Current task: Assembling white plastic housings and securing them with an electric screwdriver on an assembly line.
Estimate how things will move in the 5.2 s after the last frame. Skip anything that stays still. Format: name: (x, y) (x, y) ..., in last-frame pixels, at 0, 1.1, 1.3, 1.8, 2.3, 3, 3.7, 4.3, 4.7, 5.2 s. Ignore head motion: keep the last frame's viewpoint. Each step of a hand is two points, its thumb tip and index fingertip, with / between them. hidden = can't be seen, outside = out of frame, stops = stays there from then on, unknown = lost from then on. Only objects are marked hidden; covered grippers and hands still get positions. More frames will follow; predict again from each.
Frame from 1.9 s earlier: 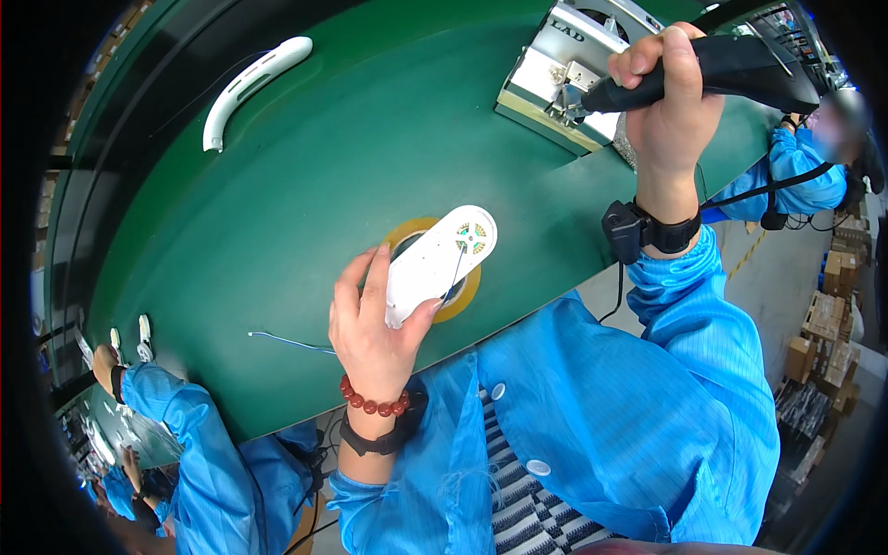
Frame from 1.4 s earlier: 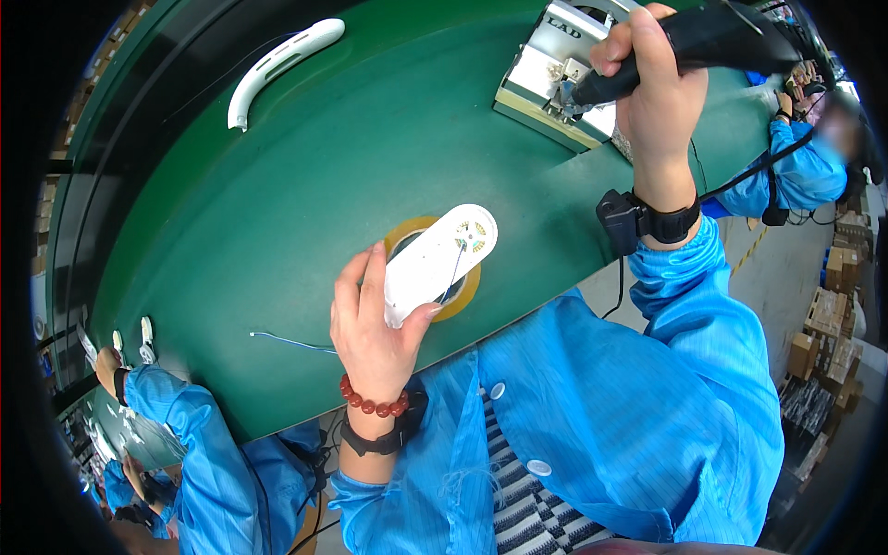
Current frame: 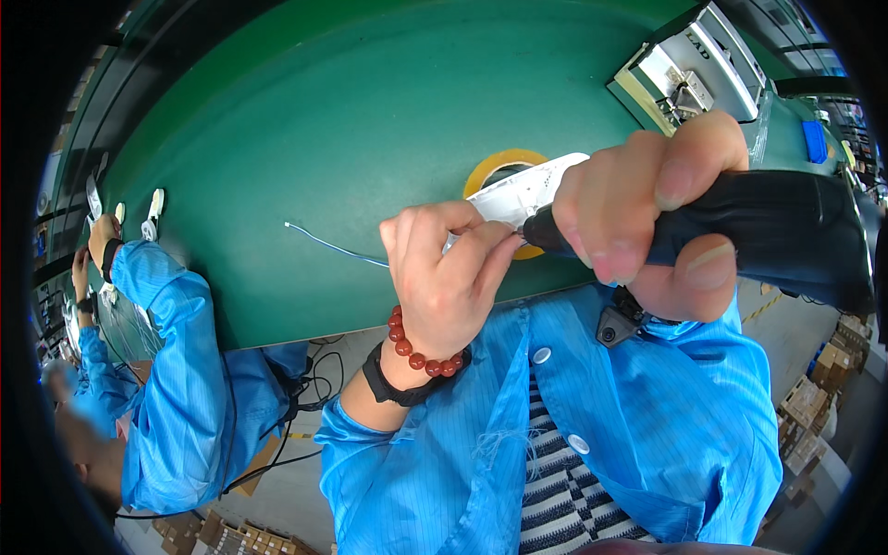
black electric screwdriver: (728, 226) (734, 236) (707, 233) (710, 234) (703, 222) (763, 291) (743, 378) (747, 370) (731, 461) (765, 469)
curved white housing with wire: (516, 200) (517, 208) (529, 214) (539, 199) (567, 191) (508, 211) outside outside stops
left hand: (506, 244)/(501, 231) (514, 244)/(499, 178) (514, 242)/(502, 180) (519, 238)/(511, 178) (529, 233)/(526, 174) (499, 221)/(520, 196) outside (528, 325)/(565, 274) outside/(522, 520) (446, 474)/(466, 434)
right hand: (729, 277)/(668, 169) (663, 258)/(650, 164) (632, 251)/(628, 175) (649, 257)/(640, 184) (638, 237)/(642, 180) (798, 433)/(816, 425) (789, 368)/(792, 374) (812, 392)/(815, 399) (712, 463)/(681, 479) (750, 473)/(715, 481)

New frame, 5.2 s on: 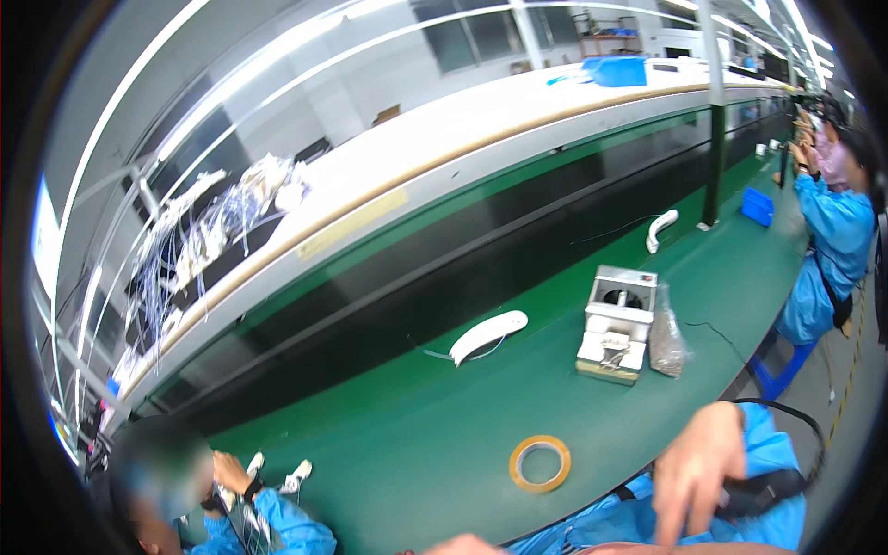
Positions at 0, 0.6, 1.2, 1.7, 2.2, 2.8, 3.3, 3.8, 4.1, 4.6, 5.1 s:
black electric screwdriver: (742, 497) (522, 375) (523, 385) (524, 383) (517, 373) (516, 370) (501, 377) (504, 396) (513, 384) (513, 393) (507, 418)
left hand: outside (513, 422)/(512, 413) (515, 425)/(515, 420) (516, 426)/(514, 421) (510, 424)/(511, 418) (508, 424)/(508, 419) (503, 415)/(504, 415) (496, 414)/(497, 420) (496, 410)/(498, 417) (499, 417)/(503, 420) (501, 422)/(501, 420)
right hand: (722, 510)/(687, 534) (504, 398)/(510, 392) (504, 405)/(510, 392) (504, 401)/(512, 394) (501, 394)/(509, 387) (500, 390)/(508, 385) (493, 395)/(492, 380) (499, 411)/(504, 402) (502, 400)/(506, 390) (503, 406)/(507, 392) (502, 430)/(503, 406)

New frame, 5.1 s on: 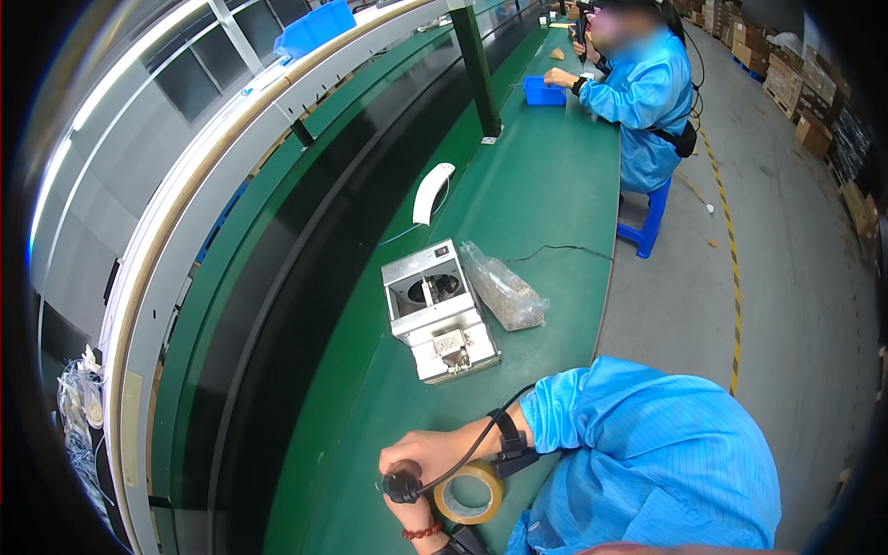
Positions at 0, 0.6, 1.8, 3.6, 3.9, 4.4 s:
black electric screwdriver: (402, 481) (438, 429) (440, 428) (442, 408) (430, 412) (431, 413)
left hand: (406, 470)/(404, 466) (418, 445)/(417, 438) (420, 448)/(418, 446) (418, 448)/(417, 443) (409, 452)/(409, 448) (305, 491)/(305, 491)
right hand: (408, 494)/(390, 473) (419, 460)/(408, 447) (419, 462)/(411, 445) (417, 453)/(407, 436) (411, 450)/(401, 433) (411, 450)/(400, 434)

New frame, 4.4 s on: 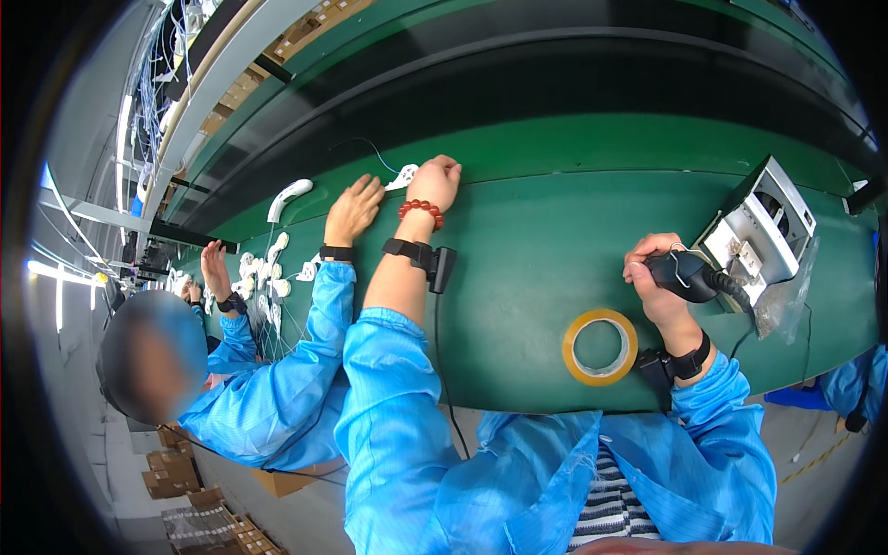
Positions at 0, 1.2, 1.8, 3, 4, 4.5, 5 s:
black electric screwdriver: (680, 273) (593, 278) (597, 280) (596, 273) stops
white fan bracket with cream impeller and wire: hidden hidden hidden (579, 357) (577, 361) (571, 376) (578, 384)
left hand: (459, 166)/(456, 167) (575, 294)/(566, 263) (568, 298)/(563, 268) (562, 365)/(574, 321) (568, 389)/(557, 344) (579, 382)/(578, 360) (579, 378)/(587, 367)

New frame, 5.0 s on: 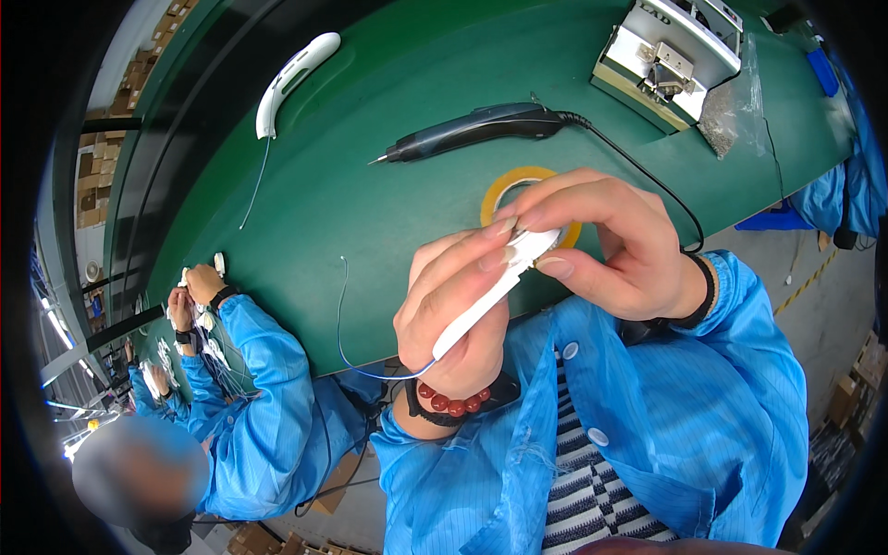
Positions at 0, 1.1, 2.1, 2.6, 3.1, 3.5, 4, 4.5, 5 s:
white fan bracket with cream impeller and wire: (497, 286) (489, 275) (510, 277) (504, 282) (513, 281) (514, 273) (501, 157) hidden hidden
left hand: (503, 274)/(496, 256) (531, 312)/(489, 233) (538, 289)/(519, 243) (533, 296)/(510, 251) unknown
right hand: (540, 261)/(530, 216) (535, 238)/(519, 231) (540, 235)/(512, 213) (542, 256)/(510, 215) (545, 253)/(515, 212) (551, 248)/(513, 210) (557, 169)/(516, 104) unknown

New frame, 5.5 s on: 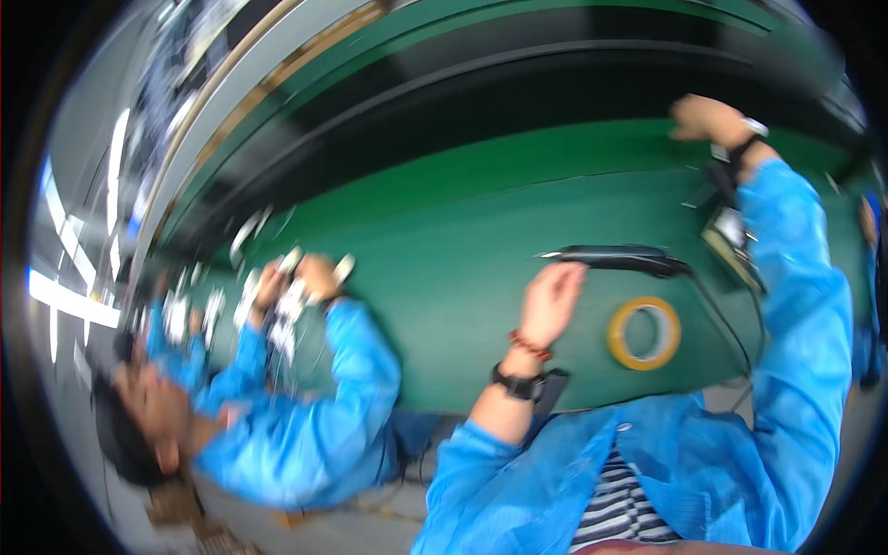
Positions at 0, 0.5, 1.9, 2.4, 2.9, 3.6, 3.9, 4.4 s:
curved white housing with wire: (743, 134) (743, 134) (743, 134) (743, 134) (743, 134) (783, 135) (780, 161) (606, 322)
left hand: (577, 275)/(581, 270) (582, 267)/(587, 262) (558, 273)/(561, 272) (558, 274)/(560, 273) (555, 274)/(559, 276) (558, 271)/(563, 271) (579, 279)/(577, 267) (593, 346)/(574, 259)
right hand: (678, 137)/(685, 128) (663, 282)/(655, 259) (660, 317)/(662, 314) (824, 219)/(816, 216) (764, 158)/(758, 157) (768, 70)/(760, 68) (802, 57)/(781, 38) (777, 193)/(762, 172)

